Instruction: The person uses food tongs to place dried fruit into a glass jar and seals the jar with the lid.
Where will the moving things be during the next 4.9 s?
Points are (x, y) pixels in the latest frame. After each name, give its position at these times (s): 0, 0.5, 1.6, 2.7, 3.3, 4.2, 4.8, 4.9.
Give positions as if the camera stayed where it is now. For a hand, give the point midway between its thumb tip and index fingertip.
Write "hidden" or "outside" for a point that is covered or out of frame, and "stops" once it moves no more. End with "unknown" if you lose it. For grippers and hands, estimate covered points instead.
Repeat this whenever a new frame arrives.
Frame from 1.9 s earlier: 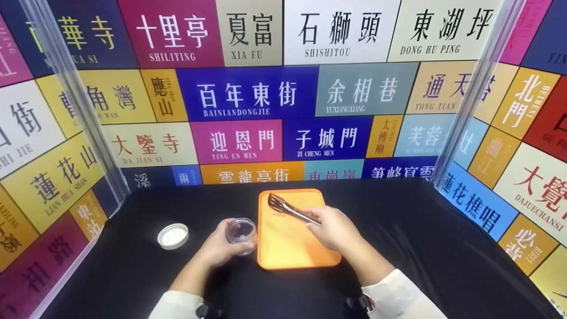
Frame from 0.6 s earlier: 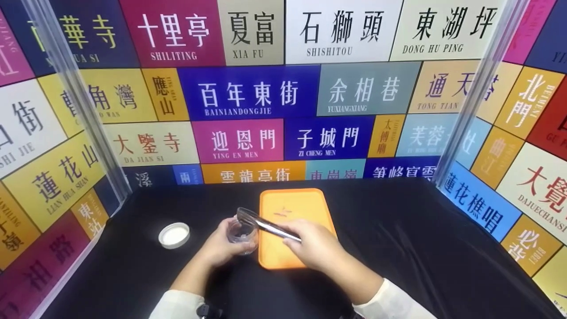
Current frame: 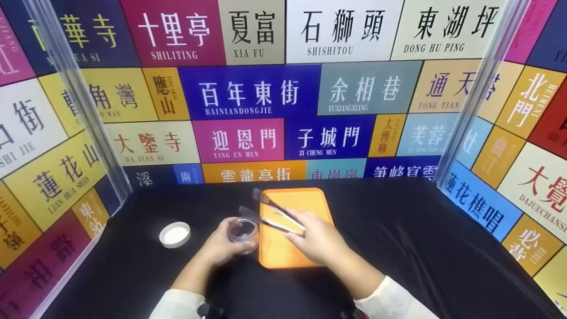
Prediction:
metal food tongs: (276, 218) (296, 210) (302, 223) (291, 212) (275, 220) stops
small dried fruit piece: hidden hidden (280, 214) (259, 202) (241, 212) (236, 214) hidden hidden
right hand: (291, 217) (309, 212) (314, 224) (305, 216) (290, 222) stops

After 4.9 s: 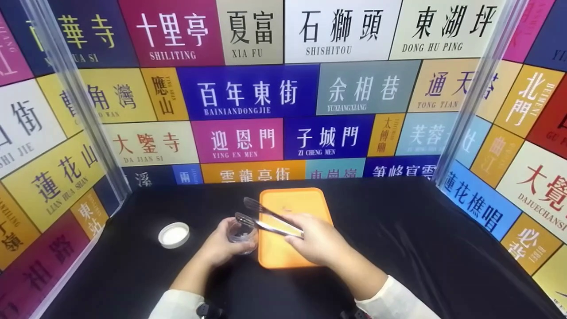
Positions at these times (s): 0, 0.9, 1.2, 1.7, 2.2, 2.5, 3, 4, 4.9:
metal food tongs: (272, 222) (303, 210) (308, 211) (307, 215) (308, 216) (308, 215) (303, 210) (278, 212) (269, 221)
small dried fruit piece: (286, 209) hidden hidden hidden (288, 209) (288, 208) (282, 201) (247, 203) (236, 212)
right hand: (287, 222) (318, 211) (322, 212) (321, 217) (322, 218) (322, 217) (318, 212) (295, 216) (287, 224)

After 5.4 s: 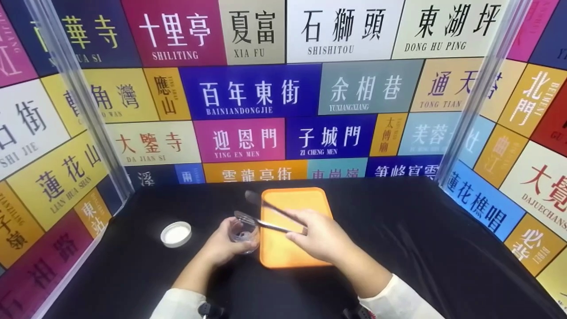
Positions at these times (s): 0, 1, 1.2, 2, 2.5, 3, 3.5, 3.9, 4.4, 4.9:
metal food tongs: (274, 218) (326, 191) (336, 191) (371, 202) (373, 205) (373, 203) (370, 211) stops
right hand: (291, 219) (340, 194) (351, 195) (382, 203) (384, 207) (383, 202) (365, 189) (317, 200) (287, 216) (264, 224)

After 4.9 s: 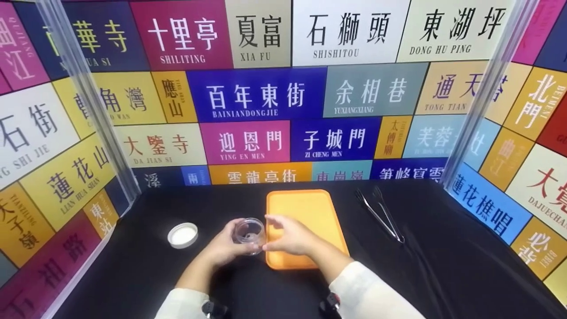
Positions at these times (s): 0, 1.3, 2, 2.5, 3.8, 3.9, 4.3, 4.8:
small clear glass jar: (250, 234) (250, 235) (250, 235) (250, 236) (250, 234) (251, 232) (253, 227) (255, 224)
white round jar lid: (183, 235) (183, 235) (184, 232) (184, 233) (211, 218) (212, 217) (216, 216) (227, 213)
left hand: (257, 228) (224, 213) (185, 218) (188, 226) (217, 211) (217, 211) (223, 209) (236, 207)
right hand: (270, 226) (255, 229) (256, 229) (257, 228) (256, 226) (256, 224) (259, 219) (259, 217)

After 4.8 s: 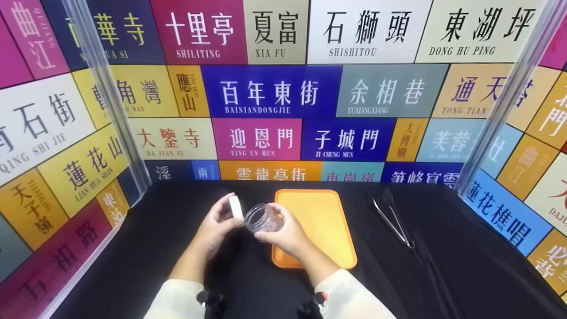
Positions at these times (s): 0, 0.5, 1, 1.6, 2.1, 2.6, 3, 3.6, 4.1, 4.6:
white round jar lid: (236, 208) (248, 215) (253, 218) (253, 222) (254, 220) (253, 224) (254, 220) (254, 217) stops
left hand: (244, 203) (256, 207) (261, 211) (260, 216) (262, 210) (260, 218) (263, 209) (258, 207) (258, 213) (260, 214)

